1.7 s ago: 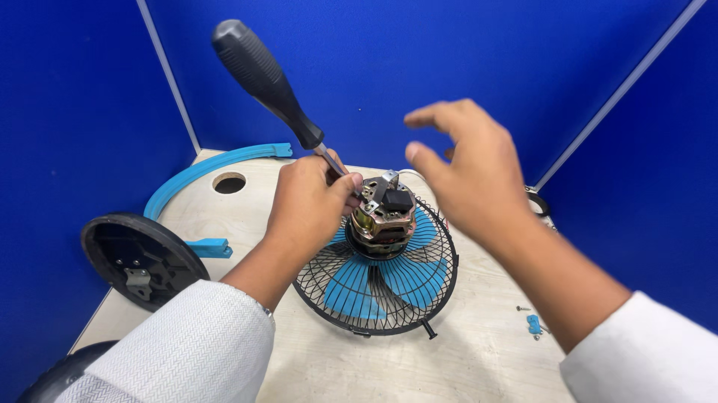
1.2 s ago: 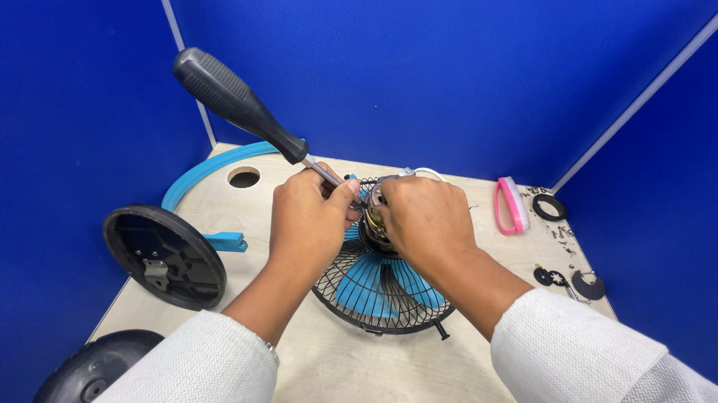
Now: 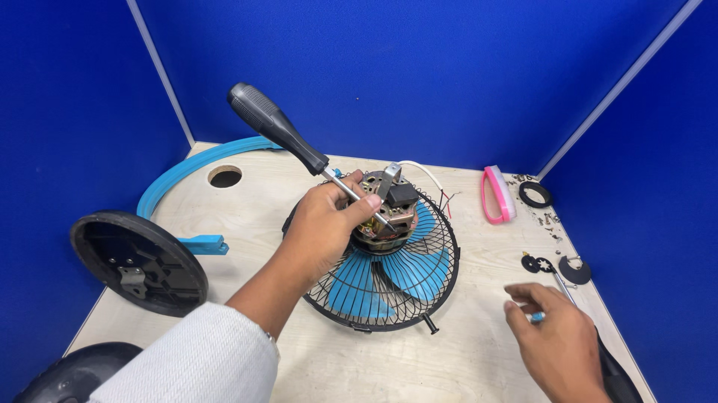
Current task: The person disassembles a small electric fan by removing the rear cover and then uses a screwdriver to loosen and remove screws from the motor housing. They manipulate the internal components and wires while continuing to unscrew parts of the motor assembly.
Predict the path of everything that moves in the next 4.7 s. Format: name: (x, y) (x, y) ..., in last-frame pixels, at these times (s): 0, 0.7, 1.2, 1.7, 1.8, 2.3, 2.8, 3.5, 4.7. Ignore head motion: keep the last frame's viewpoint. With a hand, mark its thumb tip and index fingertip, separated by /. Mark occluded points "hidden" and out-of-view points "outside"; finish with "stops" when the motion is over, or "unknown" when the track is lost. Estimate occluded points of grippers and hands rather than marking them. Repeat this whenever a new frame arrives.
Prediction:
large black-handled screwdriver: (298, 147) (262, 178) (275, 178) (265, 192) (265, 195) (264, 197) (258, 196) (247, 203) (492, 205)
bent metal bracket: (387, 181) (387, 181) (438, 144) (526, 309) (519, 309) (556, 310) hidden hidden hidden
black box capacitor with wires: (403, 195) (403, 195) (403, 195) (403, 195) (403, 195) (403, 195) (403, 195) (392, 175) (329, 231)
fan motor with blue blades and wire guard: (376, 244) (382, 253) (386, 257) (391, 256) (389, 254) stops
left hand: (375, 199)/(377, 207) (359, 218)/(358, 231) (363, 222)/(364, 225) (360, 231)/(361, 237) (359, 234)/(361, 241) (356, 236)/(355, 244) (346, 233)/(357, 241) (332, 238)/(341, 247) (412, 270)/(392, 269)
right hand: (508, 306)/(511, 291) (414, 235)/(429, 186) (436, 156)/(437, 138) (523, 322)/(533, 301) (513, 320)/(515, 298) (558, 310)/(574, 279) (418, 210)/(437, 161) (396, 148)/(399, 158) (472, 206)/(476, 194)

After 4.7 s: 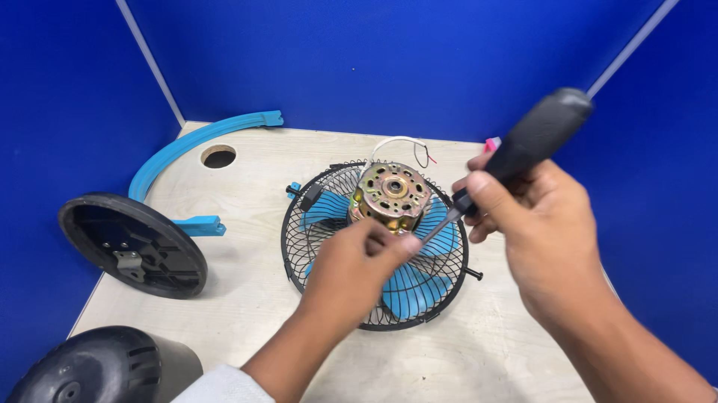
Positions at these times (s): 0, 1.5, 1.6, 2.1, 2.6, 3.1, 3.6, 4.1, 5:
large black-handled screwdriver: (494, 175) (483, 164) (480, 165) (459, 150) (438, 153) (447, 151) (489, 134) (461, 136) (455, 145)
fan motor with blue blades and wire guard: (381, 229) (380, 236) (380, 237) (382, 236) (407, 241) (404, 240) (394, 241) stops
left hand: (411, 246)/(389, 246) (374, 233)/(356, 222) (378, 237)/(354, 224) (384, 234)/(342, 219) (410, 217)/(406, 211) (416, 212)/(409, 212) (429, 211)/(422, 176) (425, 210)/(426, 182) (427, 211)/(431, 187)
right hand: (473, 176)/(477, 163) (481, 161)/(501, 142) (477, 160)/(500, 142) (457, 157)/(469, 109) (425, 170)/(443, 122) (425, 118)/(427, 69) (482, 75)/(496, 28) (461, 95)/(459, 53) (451, 111)/(455, 43)

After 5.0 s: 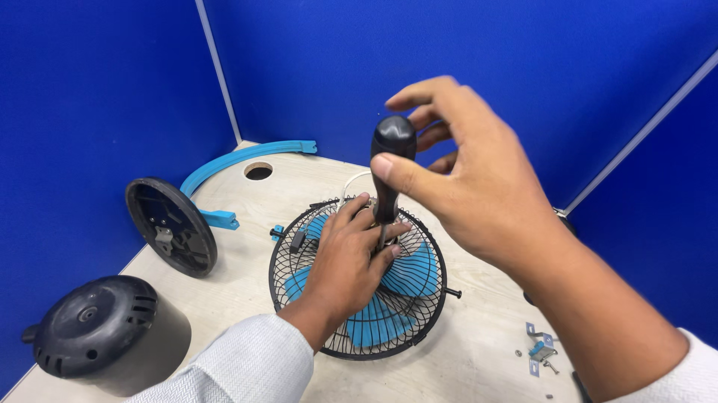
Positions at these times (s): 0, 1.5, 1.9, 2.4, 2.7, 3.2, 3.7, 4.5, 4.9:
large black-handled screwdriver: (388, 190) (404, 180) (402, 181) (398, 186) (400, 185) (390, 183) (394, 181) (391, 184) (390, 192)
left hand: (399, 251)/(409, 231) (381, 272)/(405, 214) (383, 268)/(404, 216) (389, 264)/(402, 216) stops
right hand: (384, 162)/(397, 110) (401, 142)/(395, 101) (410, 137)/(398, 109) (428, 156)/(380, 114) (407, 145)/(378, 118) (413, 139)/(378, 112) (403, 143)/(393, 104) (386, 136)/(396, 107) (393, 156)/(417, 111)

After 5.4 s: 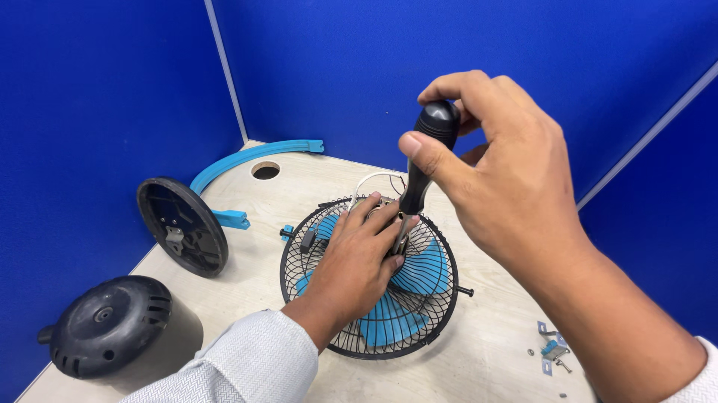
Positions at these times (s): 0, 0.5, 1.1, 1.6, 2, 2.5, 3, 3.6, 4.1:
right hand: (415, 138)/(431, 97) (425, 146)/(411, 98) (454, 139)/(424, 99) (420, 135)/(418, 85) (424, 141)/(413, 101) (436, 123)/(420, 89) (436, 136)/(407, 99) (427, 140)/(456, 88) (441, 132)/(437, 88)

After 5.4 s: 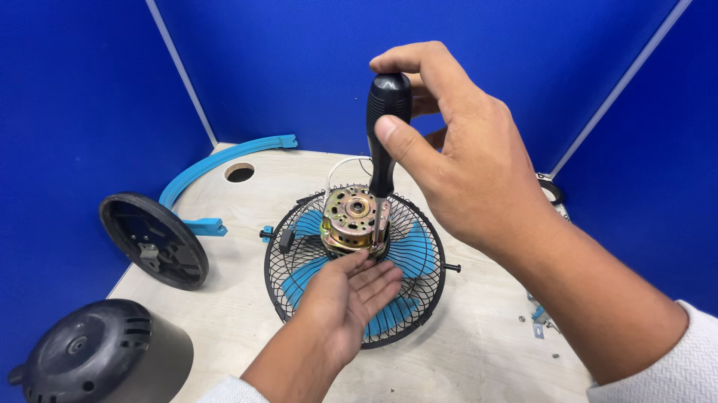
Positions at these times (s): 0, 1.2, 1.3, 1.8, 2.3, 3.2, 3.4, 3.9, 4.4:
silver motor housing screw: (374, 249) (374, 241) (378, 238) (388, 237) (392, 237) (383, 239) (389, 235) (394, 233) (374, 244)
left hand: (359, 253)/(377, 258) (333, 254)/(350, 266) stops
right hand: (387, 127)/(386, 73) (364, 123)/(375, 92) (367, 112)/(380, 71) (369, 119)/(353, 69) (371, 124)/(349, 62) (367, 122)/(354, 52) (387, 110)/(366, 61) (355, 120)/(347, 78) (380, 107)/(333, 66)

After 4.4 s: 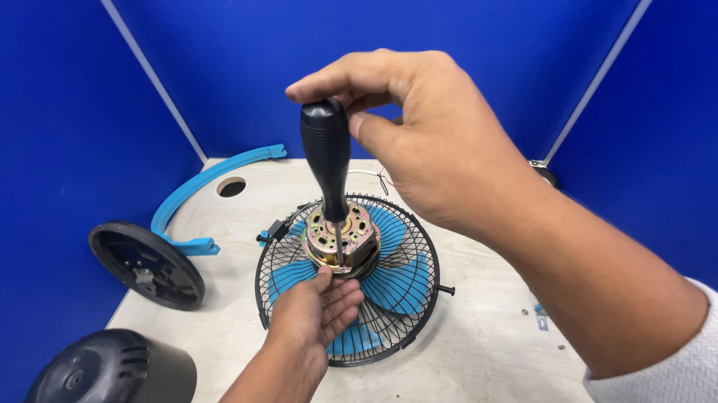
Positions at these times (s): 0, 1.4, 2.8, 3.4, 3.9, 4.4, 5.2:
large black-handled screwdriver: (332, 185) (317, 201) (294, 193) (319, 181) (309, 181) (324, 183) (360, 173)
silver motor housing screw: (341, 269) (315, 291) (299, 281) (316, 272) (308, 277) (308, 280) (318, 278)
left hand: (323, 270)/(344, 280) (323, 262)/(344, 271) (323, 261)/(334, 268) (325, 259)/(335, 267) (323, 259)/(333, 267) (321, 262)/(332, 269) (344, 279)/(338, 275)
right hand: (335, 125)/(279, 88) (309, 166)/(260, 107) (303, 146)/(253, 97) (301, 142)/(292, 99) (303, 138)/(251, 95) (322, 137)/(270, 77) (376, 123)/(334, 73)

